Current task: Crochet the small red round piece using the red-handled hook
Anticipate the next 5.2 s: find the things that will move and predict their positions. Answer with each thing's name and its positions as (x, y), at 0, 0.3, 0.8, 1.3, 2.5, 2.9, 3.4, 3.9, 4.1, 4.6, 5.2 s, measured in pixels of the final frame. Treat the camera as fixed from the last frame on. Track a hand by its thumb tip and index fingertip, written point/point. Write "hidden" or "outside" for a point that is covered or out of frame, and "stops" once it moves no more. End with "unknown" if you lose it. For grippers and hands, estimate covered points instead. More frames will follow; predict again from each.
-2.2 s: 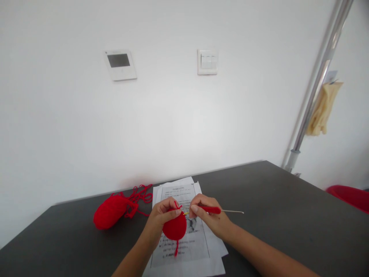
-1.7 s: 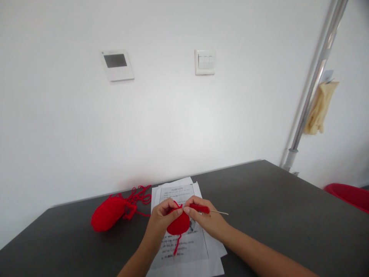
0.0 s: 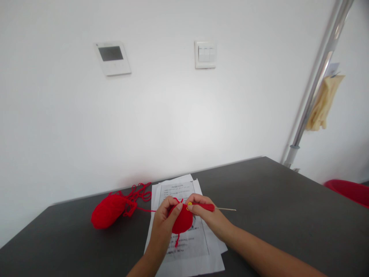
red-handled crochet hook: (208, 207) (208, 207) (207, 205) (209, 206) (210, 205) (209, 204) (209, 204) (209, 204) (206, 206) (217, 202) (213, 207)
left hand: (183, 204)/(178, 210) (184, 205)/(179, 210) (183, 205)/(180, 210) (183, 205)/(181, 212) (185, 206)/(183, 210) (186, 206)/(183, 210) (186, 205)/(183, 210) (189, 208)/(185, 209) (186, 205)/(184, 207) (182, 202)/(181, 204) (184, 205)/(183, 200)
right hand: (188, 207)/(189, 211) (189, 207)/(190, 211) (190, 207)/(191, 210) (190, 207)/(192, 211) (190, 205)/(191, 208) (191, 206)/(192, 209) (191, 206)/(192, 209) (189, 206)/(192, 208) (188, 200)/(192, 207) (197, 191)/(198, 203) (192, 199)/(196, 207)

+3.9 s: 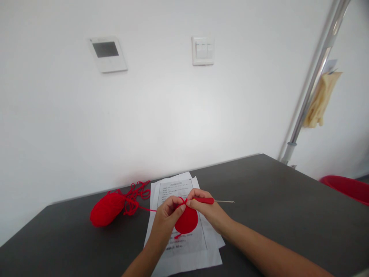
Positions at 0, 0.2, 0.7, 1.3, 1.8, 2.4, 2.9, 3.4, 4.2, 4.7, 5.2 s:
small round red crochet piece: (186, 219) (185, 217) (177, 213) (179, 217) (178, 225) (188, 213) (189, 219) (187, 227) (183, 215) (179, 220) (175, 220)
red-handled crochet hook: (206, 201) (204, 202) (214, 199) (211, 203) (204, 210) (206, 189) (204, 191) (202, 195) (205, 197) (204, 206) (205, 196)
small yellow stitch marker: hidden (191, 198) (186, 200) (188, 203) (190, 201) (193, 198) (192, 203) (190, 209) (190, 202) (188, 206) (187, 209)
left hand: (187, 205)/(184, 206) (184, 202)/(182, 204) (180, 199)/(179, 201) (182, 202)/(181, 198) (181, 210)/(182, 190) (152, 188)/(155, 192) (169, 193)/(175, 193) (163, 189)/(171, 185) (177, 199)/(183, 203) (181, 205)/(182, 195) (180, 206)/(181, 196)
right hand: (187, 203)/(190, 205) (186, 197)/(190, 204) (195, 188)/(196, 200) (190, 196)/(194, 204) (184, 210)/(181, 212) (192, 188)/(191, 192) (191, 191)/(190, 197) (187, 200)/(187, 204) (187, 195)/(186, 199) (185, 206)/(185, 206) (188, 199)/(187, 201)

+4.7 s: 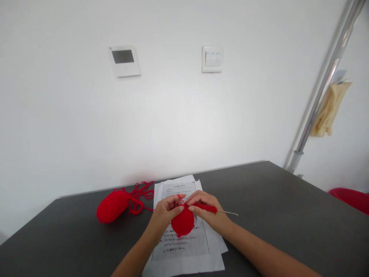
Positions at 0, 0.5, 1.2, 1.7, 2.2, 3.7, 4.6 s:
red-handled crochet hook: (209, 209) (209, 199) (210, 207) (208, 218) (207, 225) (202, 228) (201, 223)
left hand: (186, 206)/(186, 196) (185, 208)/(185, 198) (182, 209)/(185, 204) (178, 206)/(184, 206) (182, 206)/(187, 199) (187, 205)/(186, 196) (181, 205)/(184, 198)
right hand: (190, 207)/(189, 208) (193, 201)/(192, 203) (192, 209)/(192, 212) (192, 212)/(188, 215) (190, 214)/(186, 213) (188, 214)/(186, 214) (187, 216)/(186, 214)

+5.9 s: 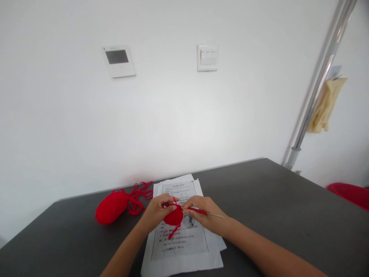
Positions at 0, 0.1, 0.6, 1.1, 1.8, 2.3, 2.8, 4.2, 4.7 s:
small round red crochet piece: (174, 215) (173, 215) (174, 215) (174, 221) (176, 225) (179, 222) (182, 221) (177, 231) (172, 225)
red-handled crochet hook: (199, 211) (199, 213) (203, 199) (203, 200) (203, 213) (203, 212) (201, 220) stops
left hand: (176, 205)/(179, 203) (176, 205)/(179, 203) (176, 206)/(178, 208) (179, 209)/(178, 211) (182, 211)/(186, 207) (184, 208)/(185, 194) (182, 207)/(181, 193) (181, 218)/(188, 208) (181, 214)/(186, 200)
right hand: (187, 210)/(184, 212) (187, 213)/(183, 213) (187, 202)/(189, 205) (187, 203)/(187, 206) (186, 213)/(183, 214) (187, 210)/(185, 212) (188, 210)/(187, 212) (187, 217)/(184, 215) (184, 220)/(182, 217)

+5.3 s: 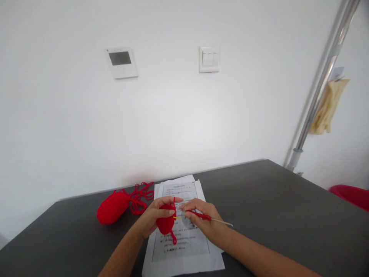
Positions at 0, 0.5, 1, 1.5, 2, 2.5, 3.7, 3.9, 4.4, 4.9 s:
small round red crochet piece: (165, 221) (163, 221) (168, 222) (173, 226) (177, 221) (179, 221) (177, 224) (178, 223) (179, 223) (177, 220)
red-handled crochet hook: (204, 216) (204, 221) (203, 205) (205, 224) (206, 217) (207, 208) (207, 211) (207, 215) (204, 221) (208, 223)
small yellow stitch marker: (177, 218) (173, 223) (177, 226) (184, 219) (187, 215) (189, 211) hidden hidden hidden hidden
left hand: (176, 213)/(181, 200) (172, 216)/(177, 206) (176, 218)/(178, 211) (183, 216)/(180, 211) (186, 212)/(187, 206) (183, 209)/(183, 205) (182, 211)/(183, 206) (182, 212)/(182, 206) (179, 212)/(184, 207) (182, 208)/(183, 201)
right hand: (186, 214)/(183, 213) (186, 223)/(182, 221) (188, 207)/(188, 211) (188, 222)/(186, 219) (189, 215)/(187, 214) (189, 208)/(189, 208) (192, 213)/(191, 215) (192, 214)/(191, 217) (190, 218)/(188, 219) (191, 218)/(187, 216)

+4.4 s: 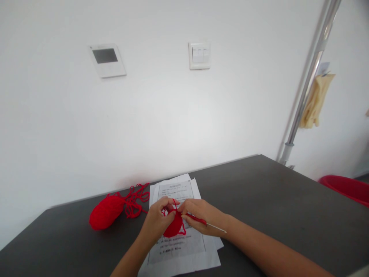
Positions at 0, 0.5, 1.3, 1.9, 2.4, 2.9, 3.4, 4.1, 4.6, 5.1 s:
small round red crochet piece: (174, 224) (171, 221) (172, 227) (171, 229) (172, 229) (175, 228) (176, 223) (179, 219) (171, 215) (170, 216)
red-handled crochet hook: (199, 220) (202, 222) (203, 211) (202, 204) (202, 211) (197, 221) (202, 226) (198, 225) (198, 211) (199, 209)
left hand: (174, 213)/(179, 208) (176, 208)/(177, 201) (176, 213)/(177, 204) (174, 217)/(178, 207) (175, 216)/(179, 206) (175, 215)/(181, 205) (181, 208)/(178, 197) (180, 205)/(178, 194) (174, 206)/(176, 197) (173, 208)/(174, 207)
right hand: (185, 218)/(183, 219) (185, 218)/(181, 217) (184, 213)/(183, 213) (185, 210)/(185, 210) (186, 216)/(185, 218) (184, 222)/(183, 223) (182, 220)/(180, 218) (182, 214)/(182, 214) stops

